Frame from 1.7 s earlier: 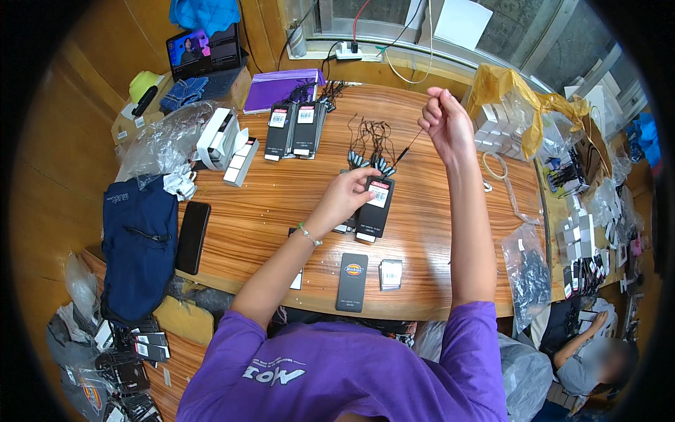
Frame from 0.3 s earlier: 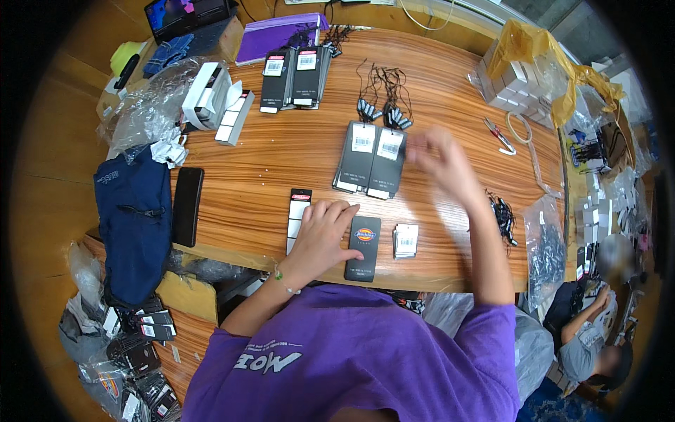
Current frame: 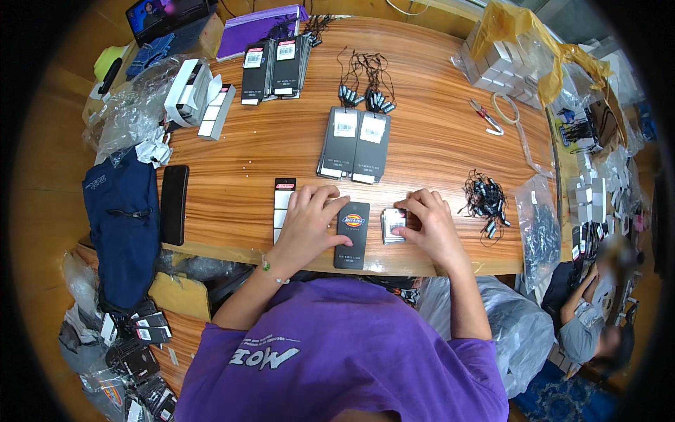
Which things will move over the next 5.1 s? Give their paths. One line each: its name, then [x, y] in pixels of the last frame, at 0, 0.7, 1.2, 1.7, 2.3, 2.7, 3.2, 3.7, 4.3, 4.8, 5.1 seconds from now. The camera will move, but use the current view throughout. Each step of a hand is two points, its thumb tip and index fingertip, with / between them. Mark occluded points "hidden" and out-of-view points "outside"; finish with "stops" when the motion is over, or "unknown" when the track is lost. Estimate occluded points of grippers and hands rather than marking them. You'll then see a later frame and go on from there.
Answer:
black Dickies hang tag: [352, 235] [367, 240] [373, 236] [426, 240] [398, 245] [385, 217] [386, 182] [380, 186] [391, 177] [391, 192] [384, 194]
small barcode tag: [394, 225] [364, 228] [372, 230] [425, 239] [402, 244] [393, 210] [388, 195] [383, 180] hidden hidden hidden
black cord with plastic seal: hidden hidden [501, 224] [438, 213] [427, 205] [429, 190] [411, 185] [403, 187] [395, 203] [397, 197] [397, 192]
left hand: [349, 243]/[347, 200] [355, 230]/[353, 210] [362, 231]/[363, 212] [416, 232]/[427, 226] [395, 237]/[406, 228] [385, 206]/[392, 192] [375, 187]/[376, 174] [376, 181]/[377, 167] [380, 194]/[384, 184] [379, 199]/[387, 189] [374, 195]/[387, 186]
right hand: [401, 227]/[405, 208] [484, 219]/[484, 216] [514, 224]/[516, 224] [449, 214]/[447, 201] [491, 215]/[495, 190] [504, 187]/[493, 181] [414, 194]/[416, 190] [399, 190]/[404, 190] [394, 182]/[395, 185] [395, 194]/[399, 181] [403, 192]/[401, 188]

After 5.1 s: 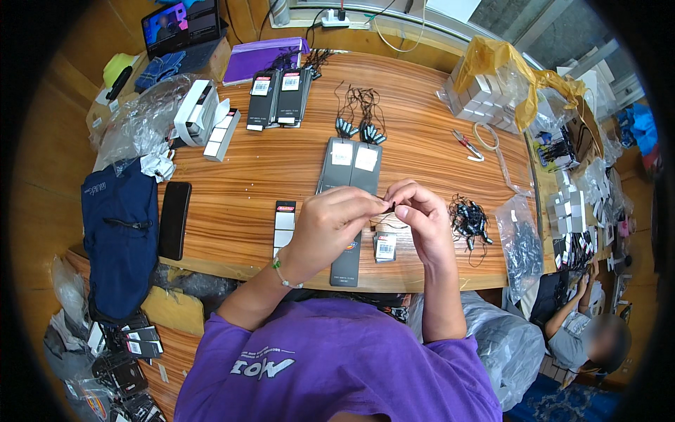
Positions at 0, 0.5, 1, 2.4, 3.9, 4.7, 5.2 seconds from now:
black Dickies hang tag: [380, 211] [377, 219] [413, 239] [361, 228] [368, 229] [344, 231] [373, 203]
black cord with plastic seal: [390, 211] [413, 195] [423, 224] [382, 221] [372, 187] [357, 228] [392, 183]
long white label tag: [285, 228] [285, 228] [284, 234] [327, 215] [359, 203] [312, 173] [355, 195]
left hand: [371, 214]/[382, 205] [373, 214]/[380, 193] [289, 229]/[286, 193] [323, 204]/[316, 181] [354, 208]/[362, 196] [348, 210]/[363, 203] [349, 210]/[355, 207]
right hand: [395, 210]/[394, 207] [477, 179]/[470, 174] [486, 214]/[478, 207] [404, 200]/[408, 194] [376, 194]/[384, 175] [373, 194]/[374, 192] [442, 161]/[435, 161]

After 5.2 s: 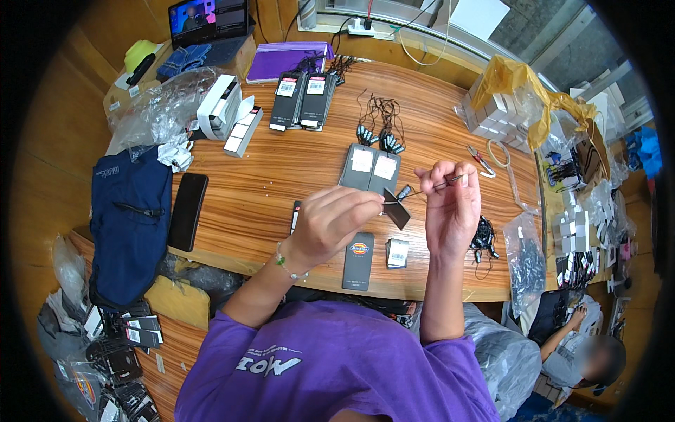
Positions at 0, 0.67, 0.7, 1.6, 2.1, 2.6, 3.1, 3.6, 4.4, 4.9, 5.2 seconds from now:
black Dickies hang tag: [394, 210] [387, 198] [389, 198] [372, 227] [372, 222] [387, 233] [371, 236] [382, 235] [358, 172] stops
small barcode tag: hidden hidden hidden [371, 225] [372, 226] [372, 227] [373, 229] [386, 226] [364, 157] stops
black cord with plastic seal: [413, 192] [391, 218] [390, 213] [391, 204] [382, 206] [387, 222] [385, 204] [420, 184] [385, 106] [367, 118] [367, 123]
long white label tag: [380, 200] hidden hidden [370, 251] hidden hidden hidden hidden hidden hidden hidden
left hand: [370, 215]/[377, 212] [387, 220]/[390, 197] [386, 222]/[389, 199] [376, 206]/[376, 198] [373, 204]/[373, 199] [379, 214]/[381, 215] [379, 202]/[379, 192] [377, 226]/[383, 204] [356, 160]/[360, 141] [346, 170]/[340, 140] [346, 235]/[347, 201]
right hand: [462, 174]/[455, 175] [461, 180]/[454, 173] [463, 180]/[457, 173] [412, 203]/[428, 190] [387, 214]/[400, 204] [392, 224]/[404, 201] [390, 208]/[381, 210] [427, 190]/[405, 203] [414, 56]/[404, 60] [373, 83]/[370, 90] [394, 101]/[397, 101]

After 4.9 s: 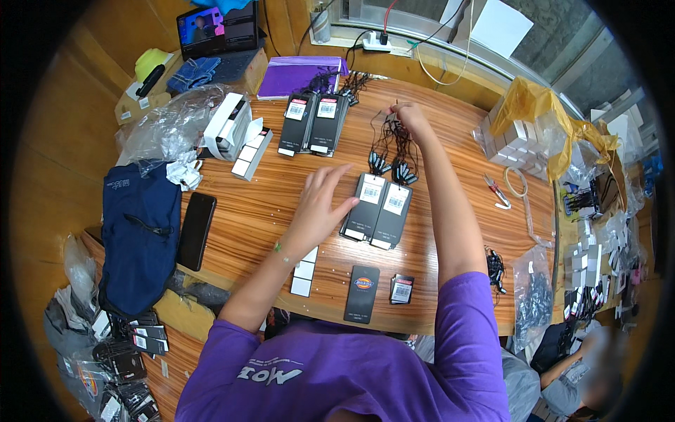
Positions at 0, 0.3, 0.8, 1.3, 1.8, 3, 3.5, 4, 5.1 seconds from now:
black Dickies hang tag: [362, 294] [362, 294] [363, 291] [357, 295] [364, 298] [358, 297] [414, 317] [409, 311] [390, 251]
small barcode tag: [402, 289] [402, 289] [403, 288] [408, 287] [375, 295] [364, 292] [418, 320] [415, 313] [393, 254]
black cord with plastic seal: hidden hidden hidden hidden hidden [479, 288] [461, 303] [442, 279] [411, 259]
left hand: [355, 202]/[351, 170] [351, 269]/[354, 235] [359, 297]/[365, 260] [356, 287]/[361, 267] [358, 273]/[366, 262] [352, 289]/[358, 273] [408, 315]/[413, 308] [409, 306]/[412, 301] [384, 252]/[385, 241]
right hand: [389, 104]/[386, 111] [410, 126]/[413, 125] [405, 292]/[413, 273] [410, 285]/[414, 276] [382, 287]/[387, 276] [486, 293]/[489, 291] [483, 293]/[491, 281] [480, 259]/[488, 254] [400, 259]/[413, 251]

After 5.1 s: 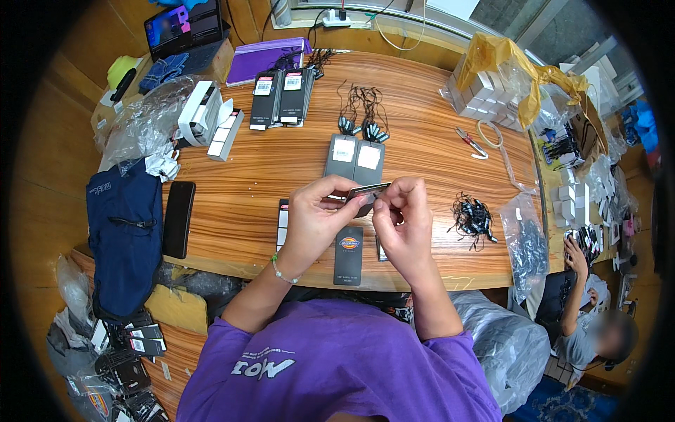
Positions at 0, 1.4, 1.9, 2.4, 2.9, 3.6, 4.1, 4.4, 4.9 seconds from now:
black Dickies hang tag: [366, 197] [373, 209] [361, 229] [391, 204] [371, 214] [362, 230] [350, 216] [355, 218] [337, 233]
small barcode tag: [368, 196] hidden [367, 220] [387, 200] hidden hidden hidden hidden hidden
black cord with plastic seal: [388, 203] [380, 209] [388, 202] [400, 203] [354, 210] [358, 216] [358, 198] [350, 210] [336, 231]
long white label tag: [284, 224] [284, 224] [284, 224] [287, 232] [313, 216] [348, 194] [300, 176] [317, 178] [312, 176]
left hand: [361, 201]/[360, 189] [361, 216]/[366, 208] [357, 223]/[360, 190] [288, 237]/[284, 196] [306, 207]/[302, 193] [338, 208]/[340, 198] [340, 205]/[348, 195] [340, 213]/[354, 204] [340, 214]/[356, 205]
right hand: [378, 205]/[389, 193] [382, 211]/[381, 206] [446, 167]/[436, 166] [437, 186]/[447, 163] [356, 211]/[358, 187] [362, 199]/[367, 170] [362, 193]/[356, 184] [366, 197]/[365, 194] [368, 197]/[369, 193]

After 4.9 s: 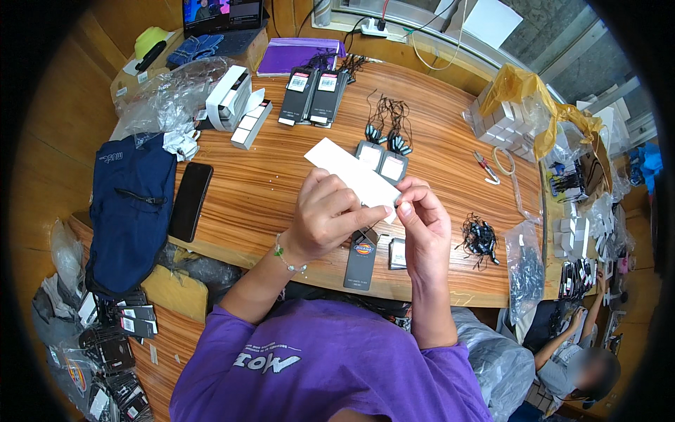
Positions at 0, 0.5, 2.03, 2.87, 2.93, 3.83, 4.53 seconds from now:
black Dickies hang tag: [365, 236] [358, 217] [367, 221] [366, 255] [367, 254] [378, 227] [390, 179]
small barcode tag: hidden hidden hidden [368, 254] [369, 254] [380, 224] [397, 165]
black cord with plastic seal: [364, 234] [390, 222] [374, 210] [377, 227] [377, 226] [414, 186] [427, 119]
long white label tag: [351, 178] [366, 214] hidden [347, 244] [347, 244] hidden hidden
left hand: [369, 218]/[387, 211] [365, 218]/[369, 210] [362, 201]/[360, 191] [367, 212]/[367, 209] [368, 211]/[367, 208] [381, 223]/[379, 191] [394, 166]/[395, 151]
right hand: [399, 206]/[400, 203] [468, 200]/[458, 197] [382, 218]/[391, 203] [393, 230]/[403, 211] [392, 232]/[401, 212] [420, 192]/[400, 207] [461, 66]/[454, 71]

